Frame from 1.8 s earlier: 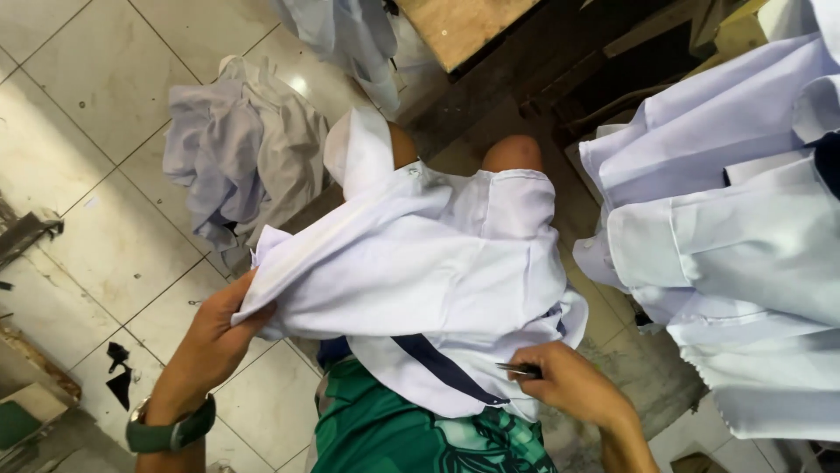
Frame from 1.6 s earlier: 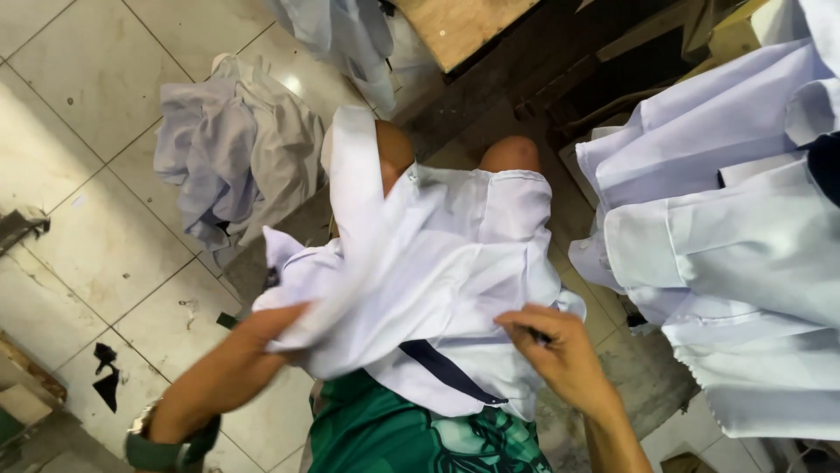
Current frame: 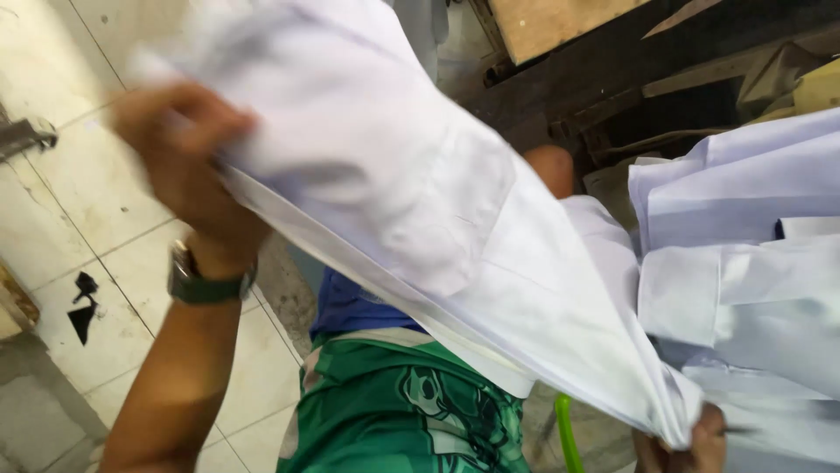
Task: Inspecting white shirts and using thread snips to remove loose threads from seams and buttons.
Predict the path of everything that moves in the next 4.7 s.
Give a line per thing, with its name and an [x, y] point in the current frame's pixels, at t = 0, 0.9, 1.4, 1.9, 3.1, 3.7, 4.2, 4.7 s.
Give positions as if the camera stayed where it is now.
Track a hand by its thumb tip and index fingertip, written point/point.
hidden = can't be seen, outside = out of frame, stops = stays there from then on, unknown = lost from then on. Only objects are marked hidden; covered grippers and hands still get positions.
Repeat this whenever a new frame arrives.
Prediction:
white shirt with navy collar band: [433, 217] [457, 242] [453, 239] [452, 234] [461, 232] [454, 235] [451, 225] [447, 228]
black thread snips: [719, 431] [489, 273] [493, 279] [511, 283] [567, 290] [601, 303] [484, 265] [419, 277]
left hand: [253, 132]/[247, 119] [430, 253]/[423, 252] [435, 338]/[462, 315] [410, 245]/[412, 219] [398, 230]/[394, 228] [365, 225]/[362, 225] [410, 240]/[407, 224] [384, 246]/[381, 245]
right hand: [685, 413]/[681, 430] [503, 265]/[476, 272] [508, 264]/[477, 269] [533, 264]/[497, 274] [588, 275]/[554, 279] [614, 292]/[584, 297] [481, 263]/[472, 258] [410, 283]/[413, 276]

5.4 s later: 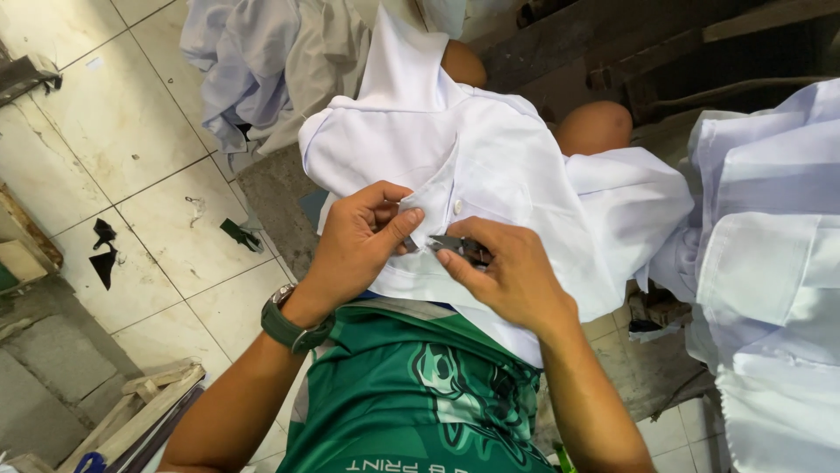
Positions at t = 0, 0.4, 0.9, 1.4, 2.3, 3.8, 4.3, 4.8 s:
black thread snips: [458, 246] [464, 239] [453, 243] [459, 241] [470, 228] [466, 260] [465, 264] [463, 269]
left hand: [418, 212]/[420, 204] [435, 219]/[439, 210] [428, 217]/[434, 208] [414, 211]/[418, 204] [405, 224]/[416, 220] [437, 231]/[448, 226] [440, 233]/[448, 229] [438, 237]/[445, 233]
right hand: [441, 250]/[446, 237] [443, 250]/[456, 234] [433, 258]/[453, 249] [427, 257]/[440, 211] [440, 236]/[463, 226] [447, 274]/[471, 266] [443, 281]/[467, 271] [437, 283]/[465, 272]

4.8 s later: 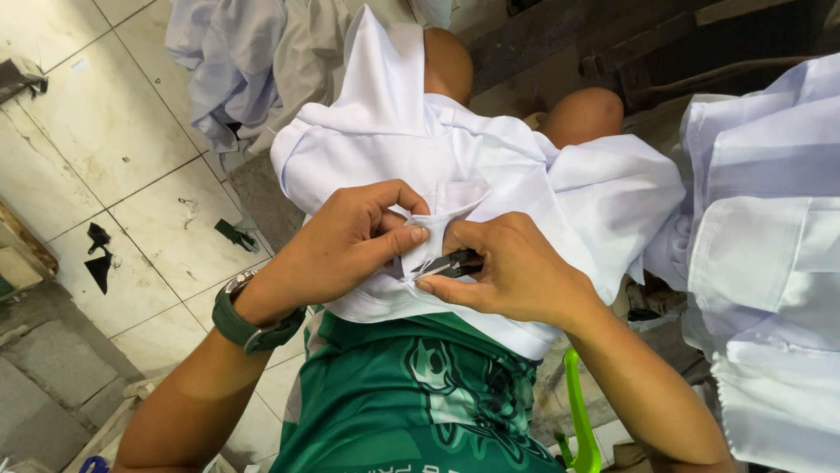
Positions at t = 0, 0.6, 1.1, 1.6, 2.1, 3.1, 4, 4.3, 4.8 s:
black thread snips: [449, 264] [463, 271] [514, 252] [449, 261] [471, 231] [473, 240] [481, 239] [486, 227] [512, 217]
left hand: [421, 232]/[430, 227] [428, 237]/[436, 235] [400, 235]/[401, 230] [330, 216]/[319, 162] [377, 199]/[368, 184] [420, 221]/[412, 223] [427, 236]/[423, 239] [421, 240]/[420, 241] [431, 244]/[424, 246]
right hand: [423, 279]/[452, 267] [432, 289]/[458, 279] [482, 264]/[503, 266] [437, 275]/[444, 254] [444, 225]/[455, 201] [455, 236]/[465, 232] [464, 237]/[469, 246] [478, 229]/[480, 242] [483, 201]/[485, 207]

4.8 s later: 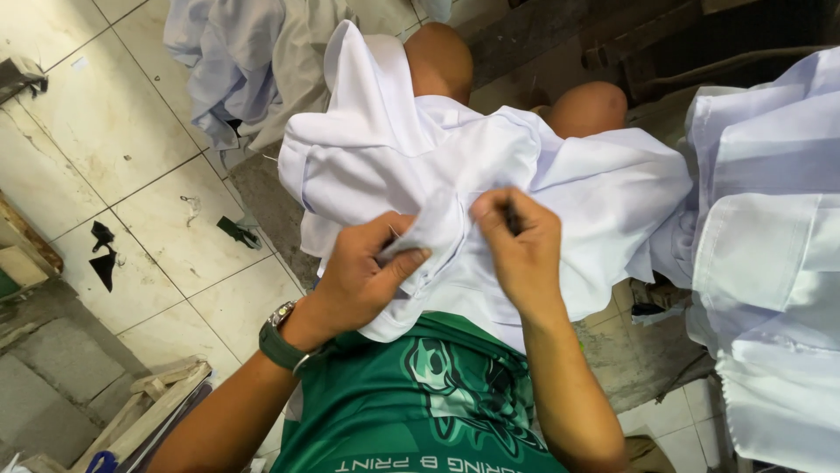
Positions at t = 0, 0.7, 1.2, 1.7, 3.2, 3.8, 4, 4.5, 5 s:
white shirt with navy collar band: [466, 184] [470, 196] [466, 204] [464, 191] [455, 200] [465, 220] [474, 226] [457, 218] [442, 209]
black thread snips: [509, 217] [476, 261] [632, 219] [575, 216] [629, 227] [649, 271] [677, 294] [651, 301] [577, 268]
left hand: [426, 246]/[420, 248] [426, 200]/[411, 210] [410, 196]/[401, 202] [426, 212]/[424, 190] [338, 140]/[332, 104] [343, 196]/[335, 185] [381, 249]/[378, 231] [309, 183]/[321, 162] [291, 138]/[307, 141]
right hand: [480, 201]/[482, 206] [419, 260]/[448, 241] [623, 197]/[585, 228] [557, 201]/[543, 209] [619, 217]/[603, 219] [636, 254]/[637, 260] [665, 281]/[668, 288] [632, 286]/[626, 300] [559, 254]/[555, 279]

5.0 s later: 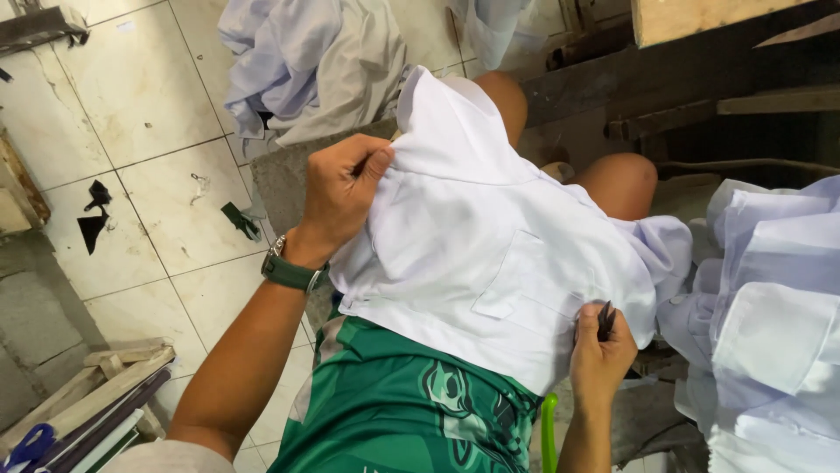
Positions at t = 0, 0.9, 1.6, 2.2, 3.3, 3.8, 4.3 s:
white shirt with navy collar band: [499, 243] [541, 252] [537, 256] [547, 251] [556, 251] [547, 251] [545, 244]
black thread snips: [605, 322] [579, 287] [485, 315] [488, 328] [622, 320] [651, 296] [645, 295]
left hand: [391, 152]/[398, 156] [497, 255]/[497, 219] [495, 181]/[487, 144] [473, 166]/[473, 162] [522, 273]/[528, 270] [467, 242]/[468, 269] [476, 226]/[494, 233]
right hand: [590, 306]/[582, 329] [539, 269]/[538, 278] [460, 312]/[468, 288] [453, 329]/[488, 273] [566, 311]/[595, 295] [614, 283]/[609, 279] [605, 279]/[596, 265]

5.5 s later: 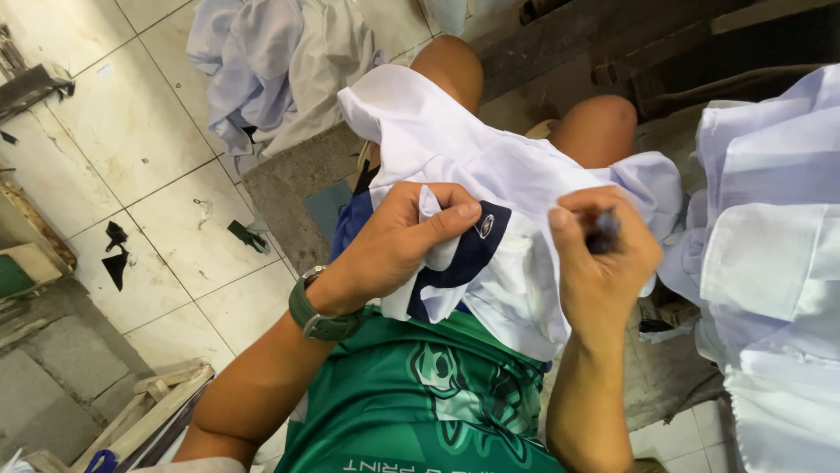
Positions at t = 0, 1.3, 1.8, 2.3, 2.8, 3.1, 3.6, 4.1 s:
white shirt with navy collar band: [499, 210] [552, 218] [562, 212] [554, 208] [546, 205] stops
black thread snips: [604, 231] hidden [606, 319] [573, 280] [551, 283] [553, 287] [558, 289] [565, 291]
left hand: [479, 207]/[477, 233] [549, 249]/[515, 277] [492, 234]/[556, 256] [507, 251]/[507, 289] [511, 264]/[511, 296] [521, 274]/[511, 299] [524, 279]/[504, 298] [530, 281]/[514, 300]
right hand: [553, 210]/[557, 213] [666, 295]/[646, 283] [544, 311]/[560, 303] [544, 284]/[541, 274] [532, 296]/[536, 281] [532, 295]/[537, 286] [529, 304]/[539, 283] [533, 303]/[549, 293]

